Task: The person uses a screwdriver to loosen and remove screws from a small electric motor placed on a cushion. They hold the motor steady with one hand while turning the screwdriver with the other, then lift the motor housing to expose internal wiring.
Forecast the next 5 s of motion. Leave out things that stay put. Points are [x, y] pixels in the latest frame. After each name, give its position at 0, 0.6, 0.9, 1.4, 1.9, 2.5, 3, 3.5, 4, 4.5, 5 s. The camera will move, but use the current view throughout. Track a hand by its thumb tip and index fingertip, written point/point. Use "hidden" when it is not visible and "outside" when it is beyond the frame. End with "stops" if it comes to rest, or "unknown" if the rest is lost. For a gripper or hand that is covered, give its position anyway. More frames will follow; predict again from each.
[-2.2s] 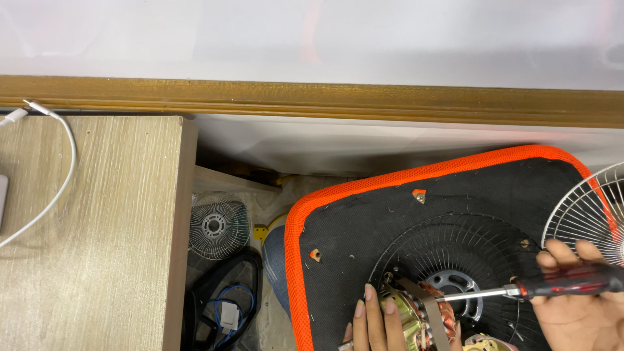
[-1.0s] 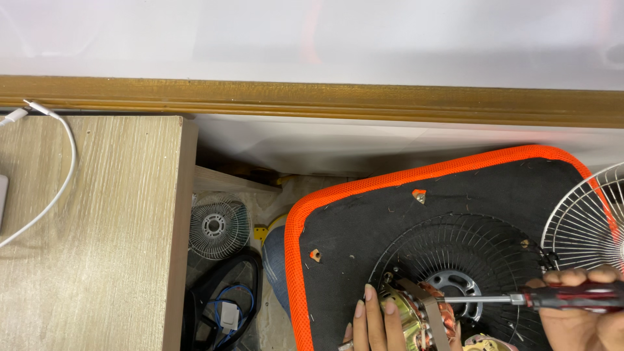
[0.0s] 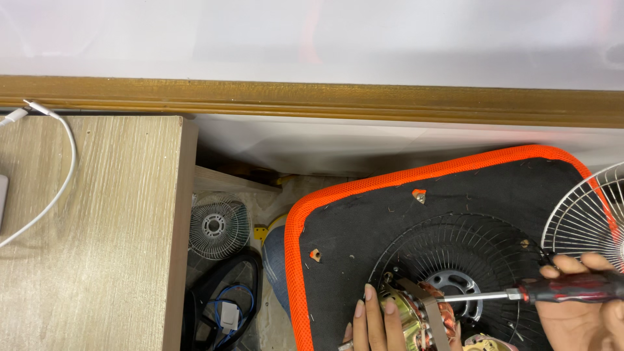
red and black screwdriver: [534, 292] [535, 293] [534, 295] [535, 300] [536, 304] [534, 288] [533, 288] [535, 296] stops
right hand: [617, 301]/[584, 263] [619, 303]/[586, 266] outside/[584, 267] [623, 315]/[586, 277] outside/[588, 286] outside/[581, 256] outside/[585, 258] [621, 311]/[581, 258] [605, 322]/[589, 270] [620, 314]/[595, 274] [611, 313]/[601, 284]

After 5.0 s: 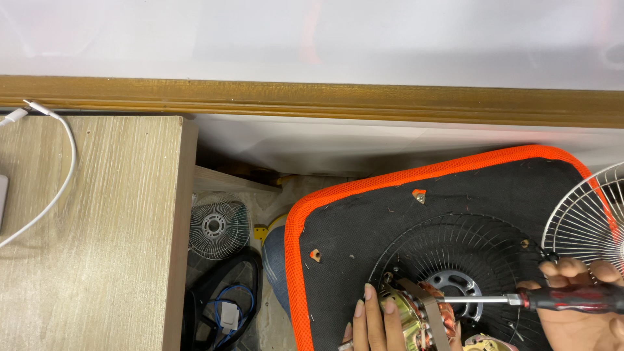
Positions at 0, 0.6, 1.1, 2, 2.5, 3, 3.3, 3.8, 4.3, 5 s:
red and black screwdriver: [536, 299] [536, 307] [537, 303] [537, 310] [540, 309] [536, 296] [536, 310] [539, 310] [536, 292] [540, 314]
right hand: [611, 313]/[602, 284] outside/[592, 267] [621, 321]/[592, 274] outside/[595, 265] [619, 316]/[594, 281] [619, 306]/[585, 268] outside/[581, 263] [617, 322]/[601, 303] [605, 301]/[586, 274] [616, 329]/[601, 311]

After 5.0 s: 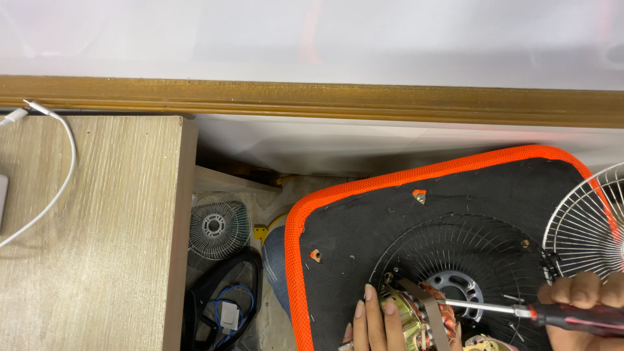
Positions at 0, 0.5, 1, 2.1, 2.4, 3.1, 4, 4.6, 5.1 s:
red and black screwdriver: [540, 314] [535, 295] [532, 284] [536, 293] [539, 299] [534, 285] [536, 296] [536, 290] [534, 281]
right hand: [615, 329]/[600, 311] [616, 307]/[607, 286] [601, 280]/[566, 256] [579, 303]/[589, 281] [620, 308]/[593, 259] [610, 281]/[589, 262] [618, 297]/[588, 267] outside/[587, 256] [620, 309]/[593, 261]

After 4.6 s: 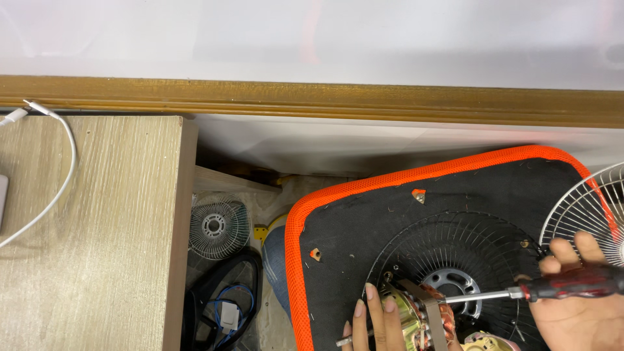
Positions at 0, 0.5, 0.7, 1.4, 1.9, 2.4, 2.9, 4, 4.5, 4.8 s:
red and black screwdriver: [536, 290] [533, 281] [538, 302] [534, 285] [537, 311] [534, 292] [506, 291] [569, 310] [568, 314] [559, 331]
small electric fan motor: [416, 318] [417, 319] [416, 318] [416, 320] [415, 319] [414, 319] [415, 319] [421, 325] [429, 327] [428, 315]
left hand: [403, 320]/[384, 301] [400, 312]/[384, 301] [401, 312]/[384, 301] [406, 312]/[383, 300] [407, 315]/[383, 300] [404, 312]/[382, 301] [401, 312]/[382, 300] [418, 330]/[404, 309] [432, 327]/[411, 306] [451, 329]/[410, 298]
right hand: outside/[587, 256] [620, 309]/[593, 261] outside/[610, 284] [623, 306]/[597, 262] outside/[593, 248] [596, 286]/[584, 268] [567, 302]/[569, 284] [623, 300]/[610, 275] [615, 301]/[606, 281] [620, 316]/[610, 297]

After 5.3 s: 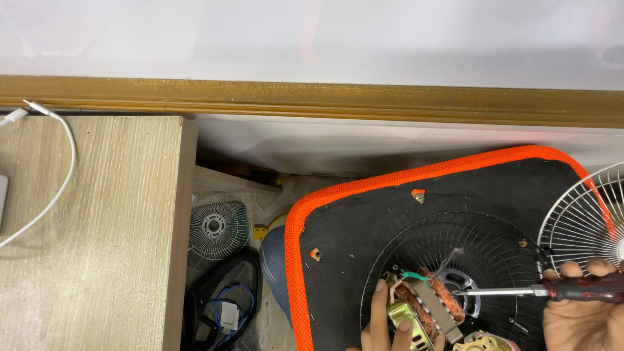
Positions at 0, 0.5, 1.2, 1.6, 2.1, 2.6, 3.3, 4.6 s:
red and black screwdriver: [549, 291] [558, 297] [552, 299] [550, 298] [543, 286] [546, 289] [552, 306] [550, 296]
small electric fan motor: [422, 310] [434, 317] [431, 314] stops
left hand: [413, 327]/[393, 310] [452, 324]/[424, 300] [419, 307]/[407, 314] [414, 306]/[405, 315] [425, 312]/[408, 314] [424, 311]/[409, 308] [423, 310]/[410, 306] [430, 314]/[408, 302]
right hand: [620, 303]/[610, 286] outside/[618, 294] [617, 304]/[612, 286] [621, 305]/[615, 281] [617, 295]/[592, 262] [623, 313]/[608, 263] [620, 296]/[608, 279] outside

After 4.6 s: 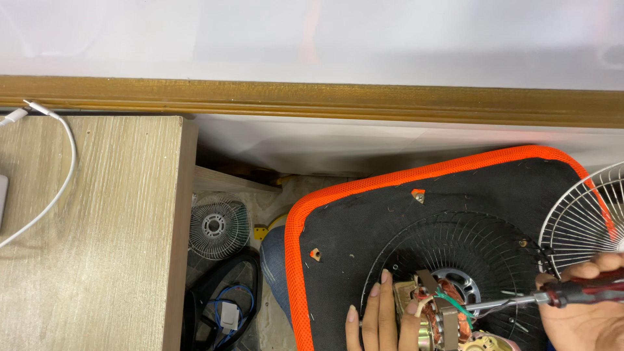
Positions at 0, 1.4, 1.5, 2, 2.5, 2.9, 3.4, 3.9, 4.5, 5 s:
red and black screwdriver: [550, 295] [546, 289] [548, 292] [546, 288] [546, 289] [548, 298] [549, 306] [549, 304] [583, 327] [554, 311]
left hand: [430, 313]/[408, 302] [429, 309]/[406, 299] [429, 309]/[407, 300] [429, 310]/[408, 299] [431, 311]/[407, 299] [430, 314]/[407, 300] [428, 311]/[408, 299] [427, 309]/[407, 298] [449, 342]/[403, 288] [447, 342]/[402, 287]
right hand: outside outside/[608, 264] outside/[614, 273] [618, 319]/[609, 263] [620, 322]/[606, 257] outside/[609, 261] outside/[609, 274] outside/[611, 278] outside outside/[608, 280]

